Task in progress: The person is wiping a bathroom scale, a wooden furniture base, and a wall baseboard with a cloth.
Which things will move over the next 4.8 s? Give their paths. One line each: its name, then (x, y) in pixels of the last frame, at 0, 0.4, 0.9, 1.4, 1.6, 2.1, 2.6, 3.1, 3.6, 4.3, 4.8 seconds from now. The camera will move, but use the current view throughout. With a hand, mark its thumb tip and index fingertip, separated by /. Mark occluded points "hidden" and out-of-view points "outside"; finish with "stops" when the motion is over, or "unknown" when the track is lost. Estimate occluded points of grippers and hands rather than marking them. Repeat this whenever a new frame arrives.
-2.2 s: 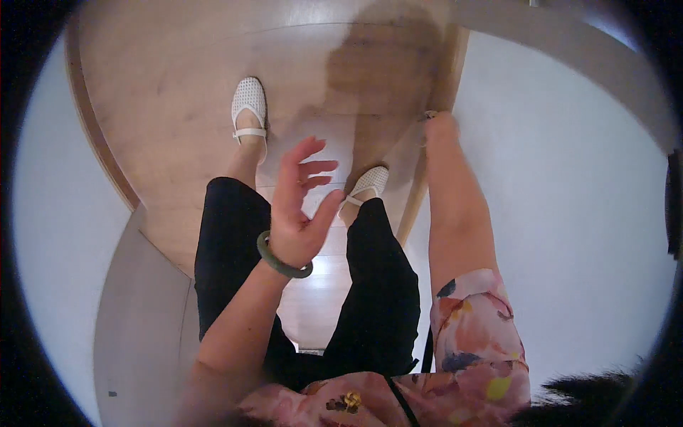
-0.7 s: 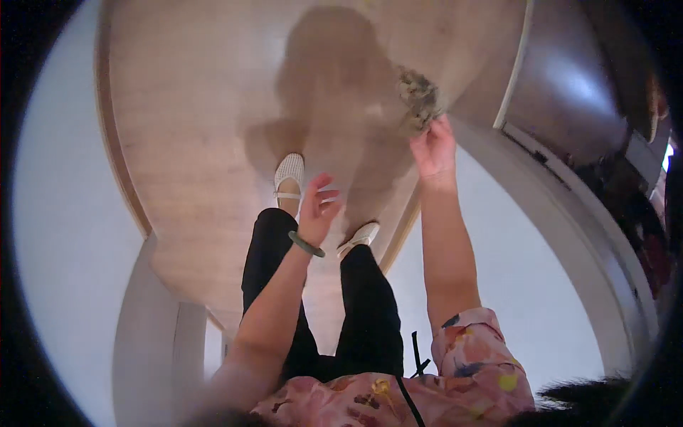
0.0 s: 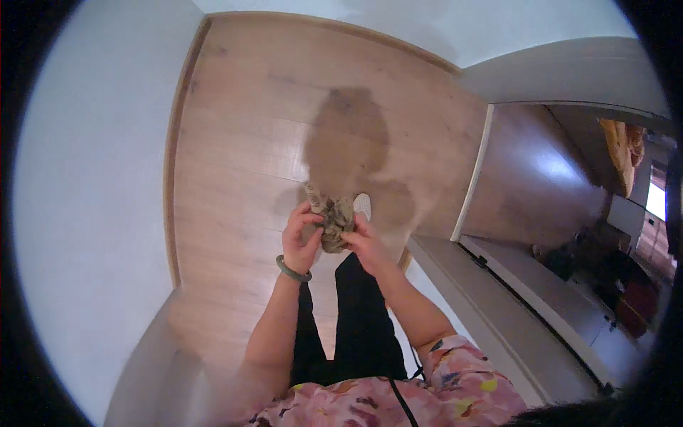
crumpled gray-green cloth: (334, 220) (336, 151) (390, 109) (447, 77) (443, 74) (397, 57) (361, 34) outside (334, 6) (237, 0) (283, 4)
left hand: (321, 231)/(319, 217) (328, 185)/(341, 171) (256, 138)/(262, 117) (215, 110)/(216, 93) (225, 92)/(227, 73) (236, 92)/(232, 73) (241, 96)/(236, 79) (234, 57)/(236, 39) (257, 53)/(252, 27) (228, 105)/(212, 90) (214, 104)/(200, 88)
right hand: (347, 232)/(340, 218) (357, 159)/(349, 148) (401, 106)/(403, 105) (443, 79)/(450, 81) (435, 73)/(442, 76) (396, 61)/(402, 59) (350, 36)/(352, 36) (321, 18)/(325, 18) (337, 8)/(337, 5) outside (291, 7)/(289, 4)

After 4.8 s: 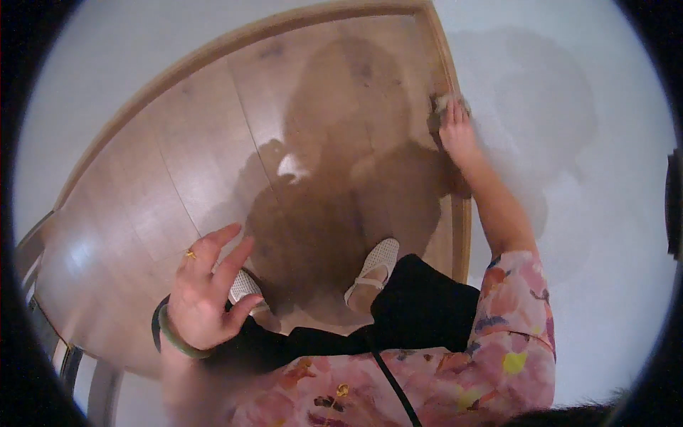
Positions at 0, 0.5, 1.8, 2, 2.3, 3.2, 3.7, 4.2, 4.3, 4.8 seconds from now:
crumpled gray-green cloth: (448, 108) (460, 173) (394, 74) (465, 208) (481, 261) (422, 72) outside (317, 3) outside outside
left hand: (251, 298)/(247, 243) (119, 149)/(141, 89) (71, 113)/(80, 90) (80, 82)/(92, 61) (92, 21)/(106, 3) (92, 60)/(115, 27) (84, 98)/(94, 58) (74, 119)/(82, 79) (79, 105)/(89, 64) (73, 105)/(81, 62)
right hand: (448, 125)/(451, 116) (453, 192)/(457, 178) (405, 109)/(405, 83) (450, 219)/(460, 216) (479, 256)/(479, 253) (403, 80)/(421, 67) outside (308, 29)/(305, 4) (304, 10)/outside outside

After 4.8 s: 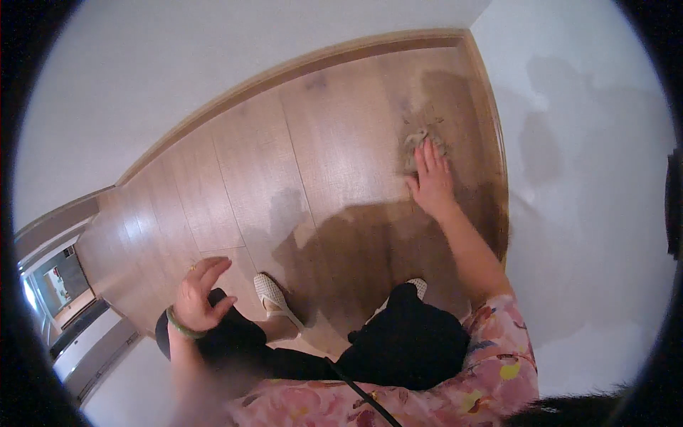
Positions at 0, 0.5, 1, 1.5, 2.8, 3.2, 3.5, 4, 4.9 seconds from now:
crumpled gray-green cloth: (423, 147) (392, 59) (401, 85) (447, 58) (260, 201) (340, 109) (324, 67) (479, 57) (378, 53)
left hand: (231, 299)/(227, 263) (235, 339)/(221, 296) (236, 328)/(223, 284) (223, 332)/(210, 289) (217, 305)/(210, 259) (212, 237)/(212, 203) (196, 213)/(198, 187) (170, 267)/(165, 243) (157, 274)/(150, 243)
right hand: (412, 169)/(424, 141) (381, 85)/(386, 68) (391, 118)/(400, 95) (427, 65)/(442, 54) (260, 216)/(256, 206) (352, 104)/(351, 95) (334, 55)/(322, 49) (480, 48)/(485, 45) (363, 62)/(374, 52)

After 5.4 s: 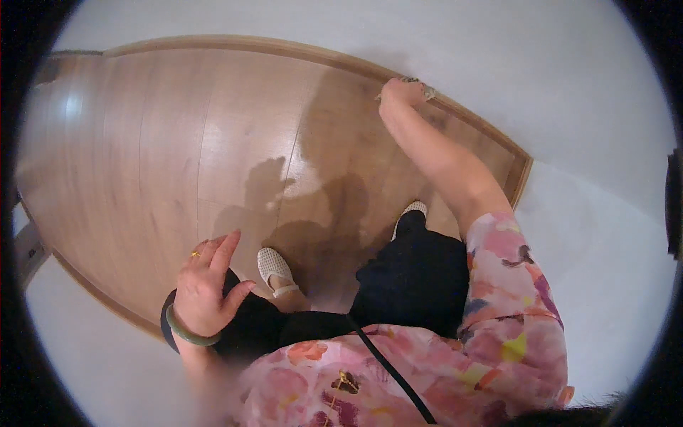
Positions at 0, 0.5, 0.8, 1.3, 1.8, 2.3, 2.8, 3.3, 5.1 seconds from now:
crumpled gray-green cloth: (418, 90) (407, 71) (407, 55) (347, 68) (357, 65) (372, 46) (396, 68) (407, 64) (337, 53)
left hand: (250, 283)/(234, 232) (401, 315)/(391, 265) (453, 296)/(448, 254) (394, 328)/(388, 278) unknown
right hand: (399, 82)/(415, 87) (383, 87)/(393, 87) (393, 74)/(398, 71) (359, 76)/(344, 47) (357, 62)/(352, 53) (381, 64)/(372, 48) (400, 82)/(395, 66) (420, 81)/(409, 67) (356, 71)/(342, 59)

